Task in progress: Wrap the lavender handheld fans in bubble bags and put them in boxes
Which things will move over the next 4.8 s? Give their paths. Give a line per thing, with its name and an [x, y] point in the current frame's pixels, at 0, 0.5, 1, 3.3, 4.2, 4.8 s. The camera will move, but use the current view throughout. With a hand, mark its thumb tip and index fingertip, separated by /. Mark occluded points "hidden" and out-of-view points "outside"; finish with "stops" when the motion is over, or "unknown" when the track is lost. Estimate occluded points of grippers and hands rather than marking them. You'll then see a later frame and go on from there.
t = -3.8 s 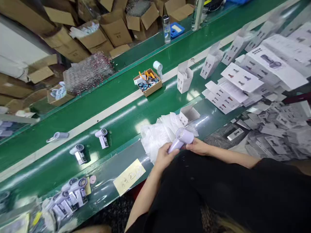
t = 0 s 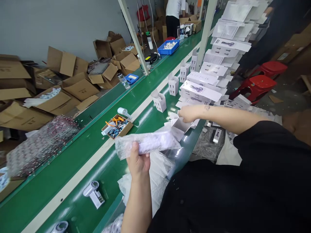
lavender handheld fan: [152, 142] [176, 136] [183, 138] hidden hidden hidden
lavender handheld fan: hidden hidden hidden [134, 216] [178, 180] [168, 147]
clear bubble bag: [147, 144] [175, 135] [183, 135] hidden hidden hidden
white printed fan box: [178, 127] [185, 135] [186, 142] hidden [152, 120] [152, 120]
left hand: [138, 141]/[135, 141] [168, 131]/[165, 131] [183, 138]/[183, 135] [143, 223]/[136, 226] [164, 180]/[165, 177] [166, 163]/[165, 162]
right hand: [185, 121]/[186, 121] [187, 137]/[186, 137] [187, 135]/[184, 136] unknown

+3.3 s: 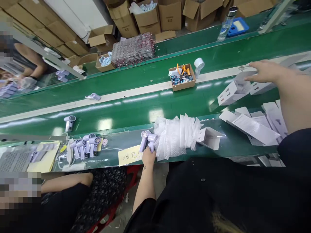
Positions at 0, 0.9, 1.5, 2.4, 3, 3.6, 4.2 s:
lavender handheld fan: [152, 142] [204, 161] [216, 132] [209, 137] [201, 166] [211, 168] [208, 165]
clear bubble bag: hidden hidden hidden [191, 128] [187, 151] [188, 144] [198, 151]
left hand: [155, 150]/[150, 147] [190, 148]/[191, 148] [201, 140]/[200, 138] [188, 130]/[188, 129] [189, 150]/[191, 146] [187, 144]/[186, 136] [199, 151]/[201, 150]

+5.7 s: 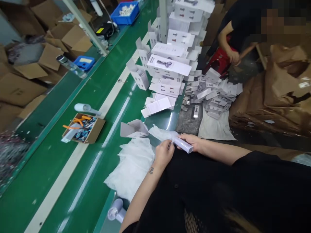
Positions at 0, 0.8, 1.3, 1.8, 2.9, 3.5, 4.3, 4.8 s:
lavender handheld fan: [181, 143] [162, 138] [163, 136] [160, 123] [169, 124] [148, 105] hidden hidden
lavender handheld fan: [117, 212] [117, 212] [117, 212] [117, 212] [117, 212] [117, 212] [118, 217] [151, 152]
clear bubble bag: [163, 135] [160, 139] [158, 137] [157, 124] [169, 124] [148, 105] hidden hidden
white printed fan box: [158, 106] [155, 108] [152, 111] [159, 125] [171, 123] [151, 108] [137, 79] [137, 79]
left hand: [171, 145]/[172, 143] [157, 140]/[157, 141] [152, 139]/[153, 144] [152, 124]/[147, 125] [165, 122]/[169, 119] [152, 136]/[152, 133] [127, 218]/[126, 224] [149, 165]/[153, 165]
right hand: [177, 138]/[177, 138] [144, 115]/[144, 116] [145, 103]/[145, 100] [169, 129]/[165, 119] [169, 130]/[165, 118] [155, 111]/[146, 98] [133, 89]/[133, 96] [147, 150]/[146, 151]

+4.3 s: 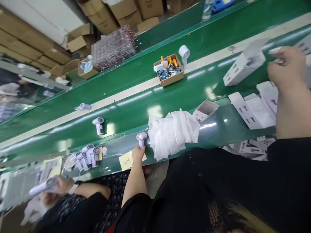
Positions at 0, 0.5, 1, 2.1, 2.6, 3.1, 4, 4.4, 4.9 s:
lavender handheld fan: [141, 140] [206, 146] [230, 165] [259, 167] [263, 180] [261, 195] [285, 177] [281, 164] [275, 164]
clear bubble bag: hidden hidden hidden hidden [194, 127] [218, 142] [243, 133] [242, 123] [240, 141]
left hand: [145, 146]/[141, 147] [195, 149]/[193, 150] [206, 139]/[203, 136] [185, 143]/[189, 136] [187, 136]/[187, 130] [209, 143]/[207, 142] [233, 138]/[233, 138] [234, 139]/[236, 138] [244, 145]/[240, 143]
right hand: [267, 73]/[255, 80] [207, 139]/[202, 136] [220, 156]/[219, 152] [238, 154]/[234, 150] [240, 165]/[232, 154] [234, 176]/[219, 146] [250, 154]/[250, 153] [251, 146]/[254, 146] [250, 151]/[252, 153]

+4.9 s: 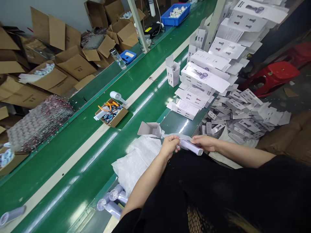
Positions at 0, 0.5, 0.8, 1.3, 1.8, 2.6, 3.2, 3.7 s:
lavender handheld fan: [190, 146] [172, 143] [137, 138] [150, 130] [150, 130] hidden hidden hidden
lavender handheld fan: [109, 206] [109, 206] [109, 206] [109, 206] [109, 206] [110, 196] [111, 188] [170, 135]
clear bubble bag: [180, 138] [171, 143] [134, 139] [148, 129] [150, 129] hidden hidden hidden
clear bubble bag: hidden hidden hidden hidden hidden [161, 145] [161, 145] [169, 143]
white printed fan box: [150, 130] [150, 130] [150, 124] [152, 129] [152, 128] [154, 91] [156, 83] [156, 83]
left hand: [181, 141]/[180, 140] [174, 149]/[168, 135] [124, 140]/[121, 142] [139, 129]/[138, 129] [158, 133]/[155, 128] unknown
right hand: [190, 141]/[192, 142] [172, 134]/[174, 136] [160, 126]/[147, 125] [156, 137]/[150, 126] [156, 135]/[151, 125] [150, 95]/[144, 87] [154, 154]/[157, 154] [171, 133]/[170, 129]

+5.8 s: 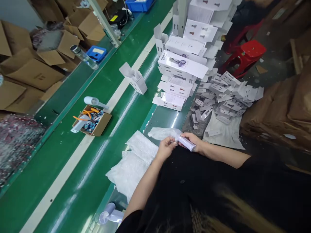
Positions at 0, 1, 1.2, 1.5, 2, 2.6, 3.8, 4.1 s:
lavender handheld fan: [185, 142] [163, 134] [158, 136] [144, 140] [141, 144] [151, 131] hidden hidden
lavender handheld fan: [111, 215] [111, 215] [111, 215] [111, 215] [111, 215] [111, 215] [109, 221] [118, 182]
clear bubble bag: [164, 134] [163, 133] [156, 136] [141, 141] [138, 144] [149, 129] hidden hidden
white printed fan box: [183, 64] [183, 64] [183, 64] [184, 51] [154, 124] [154, 132] [119, 99] [119, 99]
left hand: [176, 143]/[176, 143] [165, 135]/[160, 129] [150, 136]/[151, 135] [132, 146]/[132, 145] [112, 152]/[117, 157] [147, 134]/[150, 132] [117, 219]/[118, 225] [119, 190]/[127, 187]
right hand: [180, 136]/[179, 138] [167, 127]/[170, 126] [201, 80]/[198, 67] [193, 62]/[189, 61] [150, 128]/[144, 118] [154, 127]/[152, 126] unknown

